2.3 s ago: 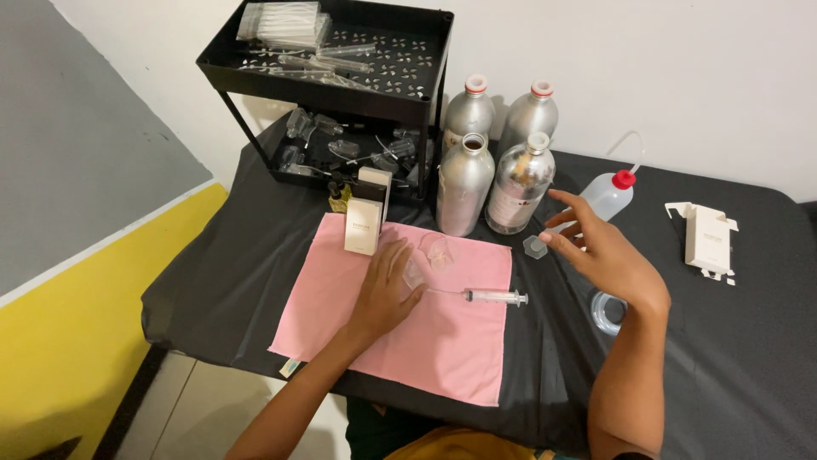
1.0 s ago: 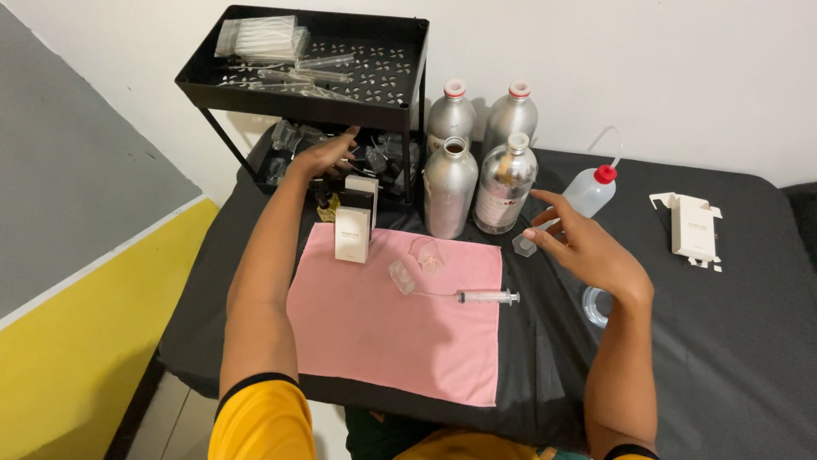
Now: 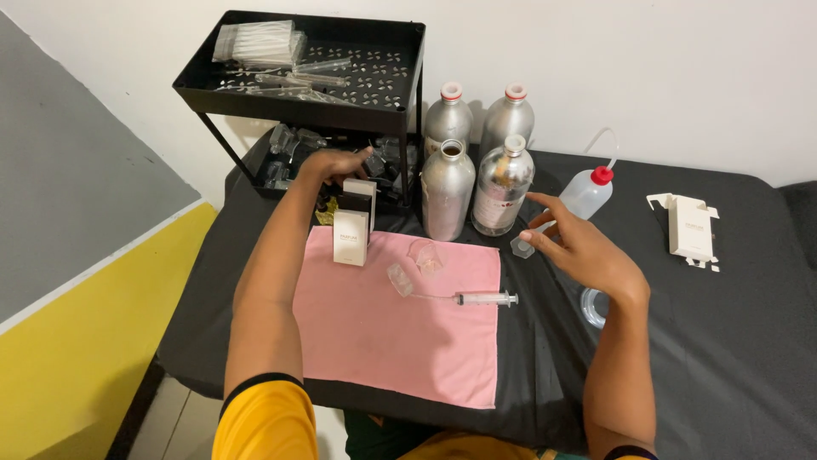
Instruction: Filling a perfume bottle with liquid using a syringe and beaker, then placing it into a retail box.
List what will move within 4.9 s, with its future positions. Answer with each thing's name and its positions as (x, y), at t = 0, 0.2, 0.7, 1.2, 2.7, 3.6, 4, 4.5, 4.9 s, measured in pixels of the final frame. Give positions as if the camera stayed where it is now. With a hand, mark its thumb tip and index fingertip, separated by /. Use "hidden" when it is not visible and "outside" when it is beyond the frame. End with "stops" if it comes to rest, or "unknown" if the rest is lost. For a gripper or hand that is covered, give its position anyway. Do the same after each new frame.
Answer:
small clear glass perfume bottle: (400, 280) (400, 280) (400, 280) (400, 280) hidden (414, 270) stops
small clear beaker: (425, 258) (425, 258) (425, 258) (425, 258) (425, 258) (425, 258) (437, 260) (436, 257) (442, 254)
left hand: (371, 145)/(365, 180) (371, 142)/(363, 176) (353, 134)/(347, 153) (351, 170)/(364, 175) (440, 243)/(441, 233) (434, 282)/(428, 240) (430, 270)/(424, 246) (431, 280)/(412, 264) (431, 275)/(414, 255)
right hand: (525, 235)/(530, 197) (527, 236)/(532, 197) (526, 237)/(531, 198) (526, 238)/(530, 198) (479, 262)/(473, 213) (470, 270)/(465, 242) (436, 281)/(431, 250) (440, 275)/(435, 244) (446, 272)/(438, 241)

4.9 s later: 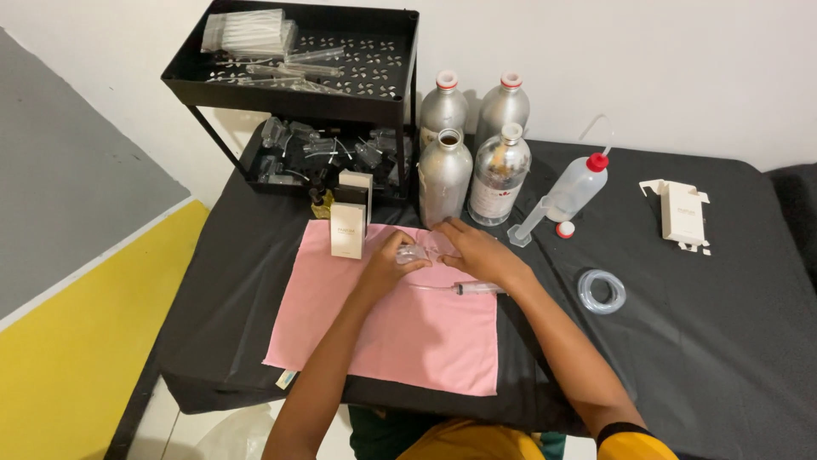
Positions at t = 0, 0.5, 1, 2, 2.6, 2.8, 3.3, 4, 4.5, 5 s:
clear plastic syringe: (479, 287) (479, 287) (479, 287) (478, 280) (505, 272) (514, 265) (543, 253) (587, 111) (469, 89) (449, 108)
right hand: (442, 262)/(434, 231) (466, 254)/(453, 216) (479, 236)/(474, 219) (489, 292)/(483, 274) (522, 263)/(522, 251) (544, 252)/(534, 248) (580, 232)/(563, 225) (644, 97)/(620, 82) (496, 53)/(475, 51) (471, 75)/(451, 86)

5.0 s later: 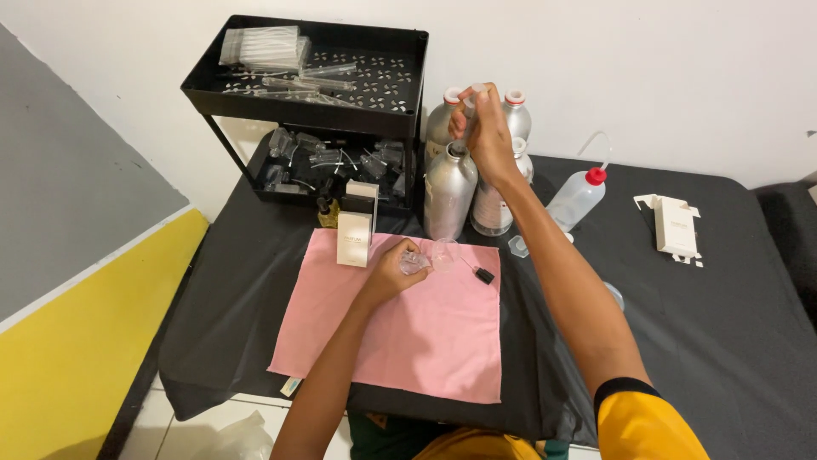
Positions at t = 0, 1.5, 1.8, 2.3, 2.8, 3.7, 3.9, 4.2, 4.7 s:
right hand: (483, 91)/(463, 101) (514, 71)/(472, 116) (497, 69)/(469, 110) (506, 69)/(467, 111) (512, 59)/(471, 113) (500, 66)/(469, 107) (498, 64)/(469, 116) (504, 67)/(472, 122) (476, 73)/(454, 97)

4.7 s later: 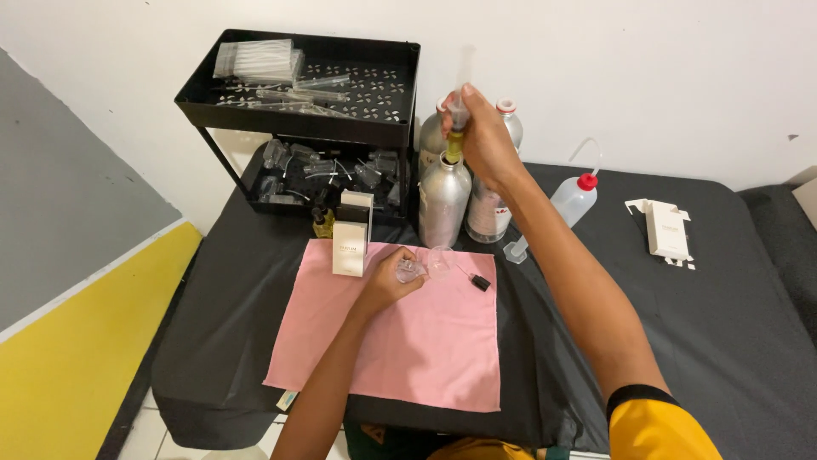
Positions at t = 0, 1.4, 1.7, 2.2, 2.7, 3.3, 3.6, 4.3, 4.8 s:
clear plastic syringe: (458, 120) (629, 151) (647, 180) (627, 179) (579, 188) (574, 196) (577, 196) (567, 199) (561, 201)
left hand: (426, 277)/(413, 267) (435, 284)/(421, 254) (435, 283)/(419, 252) (418, 262)/(407, 250) (505, 280)/(500, 252) (529, 241)/(527, 225) stops
right hand: (468, 86)/(447, 109) (671, 137)/(648, 131) (687, 171)/(661, 160) (655, 169)/(630, 163) (636, 168)/(576, 176) (633, 171)/(569, 194) (637, 168)/(575, 197) (585, 177)/(575, 185) (579, 183)/(568, 181)

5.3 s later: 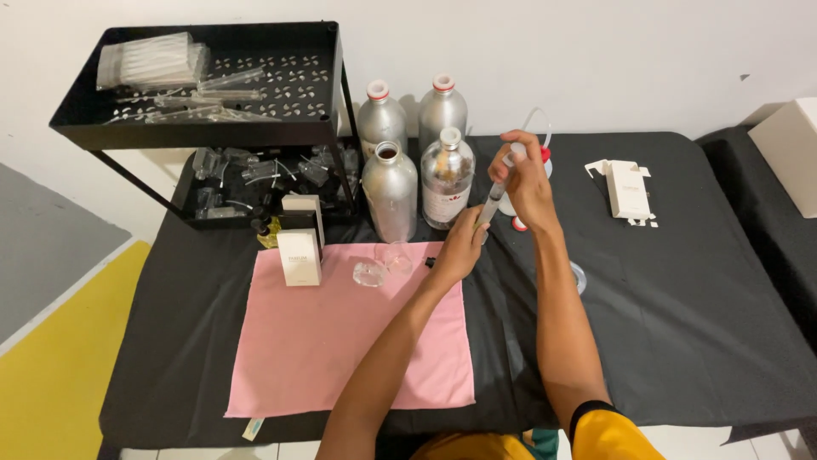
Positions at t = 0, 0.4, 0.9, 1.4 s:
right hand: (517, 154)/(504, 140) (530, 148)/(504, 146) (541, 145)/(512, 149) (514, 162)/(510, 144)

